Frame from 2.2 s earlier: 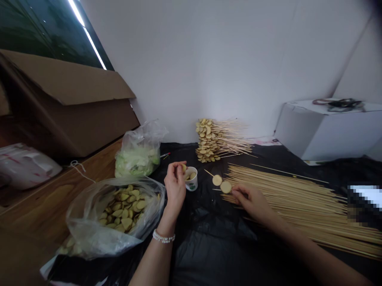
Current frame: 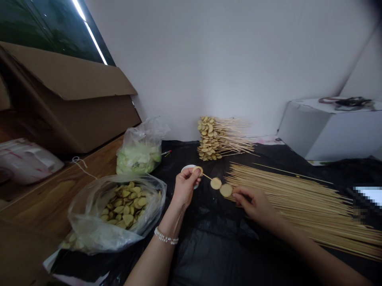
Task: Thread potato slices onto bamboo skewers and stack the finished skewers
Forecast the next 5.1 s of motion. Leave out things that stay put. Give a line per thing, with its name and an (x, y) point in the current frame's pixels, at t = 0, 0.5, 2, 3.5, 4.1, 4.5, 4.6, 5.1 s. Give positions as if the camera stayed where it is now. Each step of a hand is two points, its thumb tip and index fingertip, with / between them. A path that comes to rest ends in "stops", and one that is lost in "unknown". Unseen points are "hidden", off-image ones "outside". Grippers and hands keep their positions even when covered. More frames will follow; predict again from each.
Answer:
bamboo skewer with potato slices: (226, 190) (226, 188) (226, 192) (226, 194) (226, 189) (226, 181) (230, 178) (225, 178)
potato slice: (199, 171) (198, 171) (201, 172) (202, 174) (207, 174) (208, 167) (209, 168) (208, 164)
left hand: (201, 171)/(200, 173) (197, 167)/(199, 176) (203, 170)/(203, 180) (206, 173)/(206, 183) (212, 174)/(210, 183) (211, 175)/(210, 177) (216, 178)/(213, 177) (228, 191)/(227, 197)
right hand: (234, 195)/(233, 202) (235, 193)/(231, 197) (234, 197)/(236, 207) (233, 199)/(235, 208) (234, 194)/(234, 203) (236, 188)/(233, 191) (238, 186)/(234, 188) (238, 186)/(231, 186)

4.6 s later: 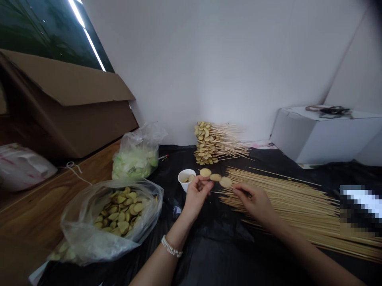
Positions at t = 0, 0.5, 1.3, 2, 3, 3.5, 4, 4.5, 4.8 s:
bamboo skewer with potato slices: (226, 182) (221, 182) (243, 124) (231, 143) (208, 161) (213, 161) stops
potato slice: (205, 172) (205, 168) (234, 115) hidden (194, 160) (199, 160) stops
pile of bare bamboo skewers: (288, 207) (288, 207) (288, 207) (288, 207) (288, 207) (288, 207) (288, 207) (288, 207) (275, 205)
left hand: (213, 182)/(210, 181) (224, 195)/(224, 200) (222, 201)/(225, 203) stops
right hand: (234, 190)/(230, 192) (234, 189)/(227, 190) (252, 129)/(249, 129) (236, 145)/(231, 144) (216, 163)/(214, 166) (227, 161)/(224, 164) unknown

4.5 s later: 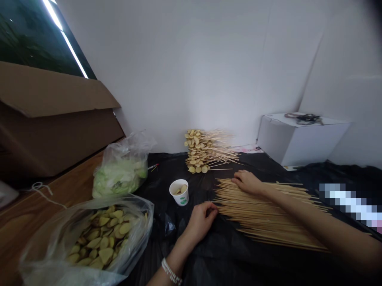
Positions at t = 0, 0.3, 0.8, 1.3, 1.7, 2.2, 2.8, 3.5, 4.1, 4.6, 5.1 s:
pile of bare bamboo skewers: (269, 211) (268, 212) (271, 212) (272, 213) (272, 213) (273, 214) (277, 216) stops
left hand: (217, 211)/(220, 212) (217, 211)/(220, 213) (217, 210)/(219, 213) (217, 210)/(219, 213) (216, 210)/(219, 213) (216, 211)/(219, 213) (184, 189)/(187, 186) (187, 197)/(188, 190) (185, 191)/(187, 189) (190, 193)/(187, 191) (185, 190)/(188, 189)
right hand: (233, 179)/(236, 182) (233, 185)/(237, 189) (247, 193)/(247, 195) (240, 201)/(236, 198) (249, 177)/(254, 182) (247, 185)/(253, 189) (221, 199)/(225, 201) (222, 202)/(225, 205) stops

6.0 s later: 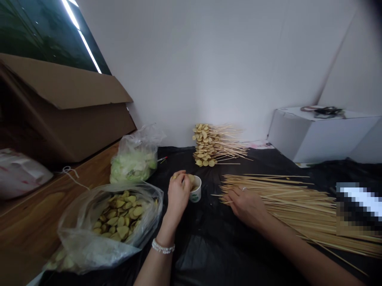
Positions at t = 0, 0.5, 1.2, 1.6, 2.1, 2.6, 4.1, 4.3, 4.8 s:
potato slice: (190, 179) (209, 180) (218, 190) (216, 191) (216, 193) (214, 192) (216, 196) (217, 198) (214, 191)
left hand: (186, 177)/(190, 180) (208, 182)/(210, 178) (218, 189)/(217, 189) (220, 191)/(217, 186) (222, 194)/(221, 187) (217, 190)/(216, 191) (221, 192)/(219, 199) (223, 195)/(220, 201) (217, 188)/(222, 198)
right hand: (226, 197)/(232, 200) (234, 192)/(232, 192) (241, 194)/(227, 181) (236, 193)/(228, 188) (234, 195)/(227, 190) (235, 194)/(228, 190) (237, 201)/(230, 202) (235, 203)/(229, 204) (231, 196)/(230, 199)

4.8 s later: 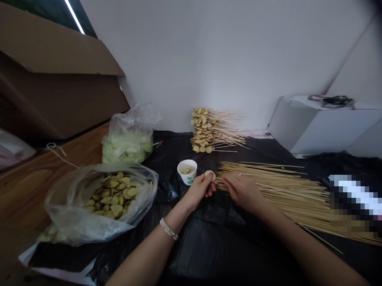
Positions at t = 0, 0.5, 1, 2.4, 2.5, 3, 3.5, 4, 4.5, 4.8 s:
potato slice: (209, 176) (208, 174) (211, 176) (202, 170) (203, 170) (205, 172) (211, 175) (207, 173) stops
left hand: (213, 173)/(217, 183) (212, 172)/(215, 182) (215, 174)/(217, 184) (208, 168)/(210, 178) (208, 168)/(210, 179) (210, 171)/(212, 181) (217, 174)/(218, 186) (213, 173)/(214, 184) stops
right hand: (226, 181)/(224, 184) (227, 184)/(225, 190) (228, 185)/(226, 191) (231, 183)/(228, 187) (233, 184)/(228, 187) (231, 184)/(228, 190) (224, 184)/(223, 192) (225, 185)/(226, 194) (225, 184)/(215, 187) (229, 184)/(215, 181)

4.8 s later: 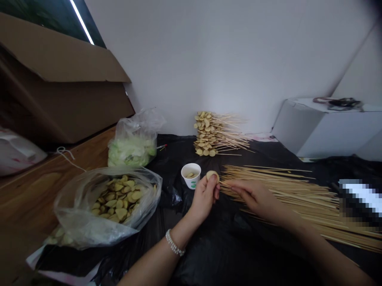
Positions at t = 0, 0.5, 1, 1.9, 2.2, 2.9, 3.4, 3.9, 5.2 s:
potato slice: (213, 176) (190, 168) (202, 172) (207, 175) (202, 172) (204, 174) (208, 175) stops
bamboo skewer: (236, 190) (244, 185) (237, 188) (237, 191) (237, 189) (236, 189) (236, 191) (236, 192) (234, 194)
left hand: (214, 174)/(218, 187) (193, 165)/(200, 178) (201, 167)/(208, 184) (208, 171)/(213, 185) (201, 168)/(207, 184) (205, 169)/(211, 184) (212, 173)/(213, 187) stops
right hand: (233, 188)/(219, 186) (240, 182)/(230, 182) (235, 187)/(222, 183) (234, 189)/(221, 185) (235, 188)/(223, 183) (234, 189)/(222, 184) (232, 191)/(221, 188) (231, 192)/(223, 192) (227, 192)/(226, 199)

